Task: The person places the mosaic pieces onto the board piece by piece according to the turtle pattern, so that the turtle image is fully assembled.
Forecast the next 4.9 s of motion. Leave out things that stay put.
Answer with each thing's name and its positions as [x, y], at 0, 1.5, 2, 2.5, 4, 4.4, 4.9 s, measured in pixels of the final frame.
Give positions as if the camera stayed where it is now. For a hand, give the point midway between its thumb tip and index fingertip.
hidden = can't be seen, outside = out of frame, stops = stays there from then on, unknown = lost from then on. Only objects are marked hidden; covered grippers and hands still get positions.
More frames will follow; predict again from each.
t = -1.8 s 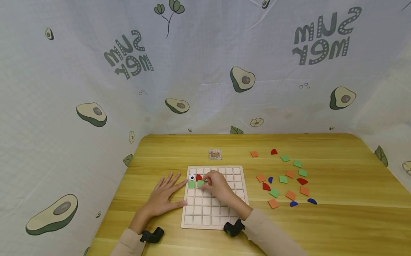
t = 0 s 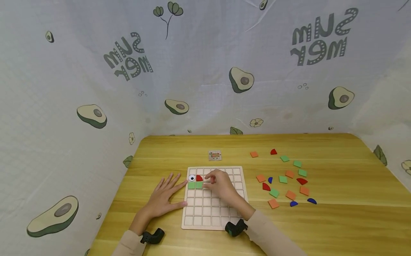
right hand: [211, 184] [269, 184] [273, 189] stops

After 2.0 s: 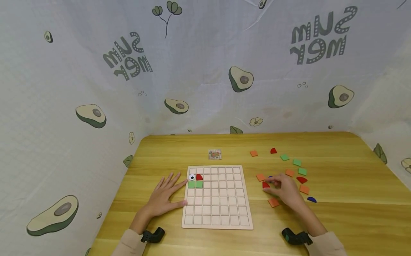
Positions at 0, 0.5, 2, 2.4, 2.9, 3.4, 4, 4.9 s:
red quarter-circle tile: [265, 185] [265, 185] [264, 184] [264, 185] [263, 185] [263, 185] [263, 183] [243, 176]
right hand: [273, 188] [272, 188] [271, 187] [272, 187] [273, 187] [272, 186] [272, 185] [254, 177]

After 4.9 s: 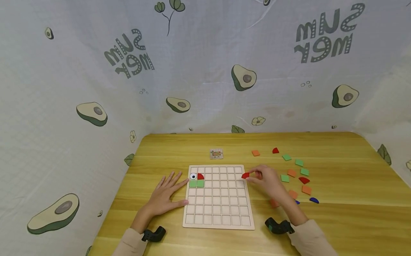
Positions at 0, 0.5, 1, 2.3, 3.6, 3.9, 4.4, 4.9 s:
red quarter-circle tile: [245, 176] [227, 176] [214, 180] [208, 184] stops
right hand: [256, 177] [237, 178] [223, 181] [216, 185] [244, 179] [259, 181] [279, 188] [284, 193]

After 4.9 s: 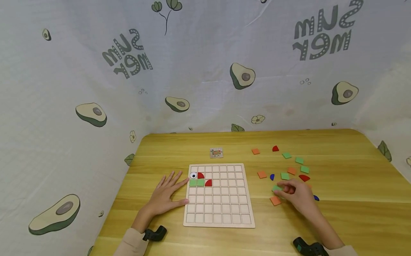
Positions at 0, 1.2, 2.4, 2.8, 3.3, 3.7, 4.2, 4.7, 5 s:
green square tile: [277, 189] [276, 188] [247, 177] [231, 176] [219, 181] stops
right hand: [284, 191] [285, 191] [255, 180] [238, 179] [225, 183] [223, 184] [223, 184] [222, 185] [225, 183]

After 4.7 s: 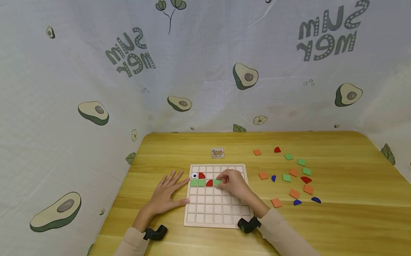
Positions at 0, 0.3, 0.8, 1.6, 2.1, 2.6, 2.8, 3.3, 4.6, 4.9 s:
orange square tile: [263, 176] [263, 176] [263, 176] [263, 176] [263, 176] [263, 175] [263, 175] [263, 175] [240, 175] [233, 179]
right hand: [223, 185] [226, 183] [241, 174] [267, 171] [272, 173] [272, 176] [272, 176] [273, 176] [249, 178] [242, 181]

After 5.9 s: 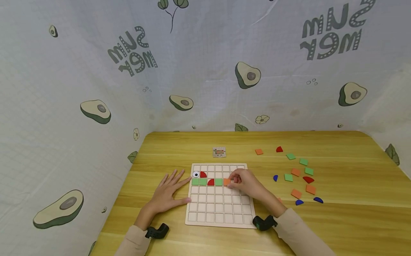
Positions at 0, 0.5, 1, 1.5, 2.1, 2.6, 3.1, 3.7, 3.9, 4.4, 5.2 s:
right hand: [236, 184] [236, 184] [236, 185] [242, 179] [265, 162] [280, 150] [285, 146] [287, 148] stops

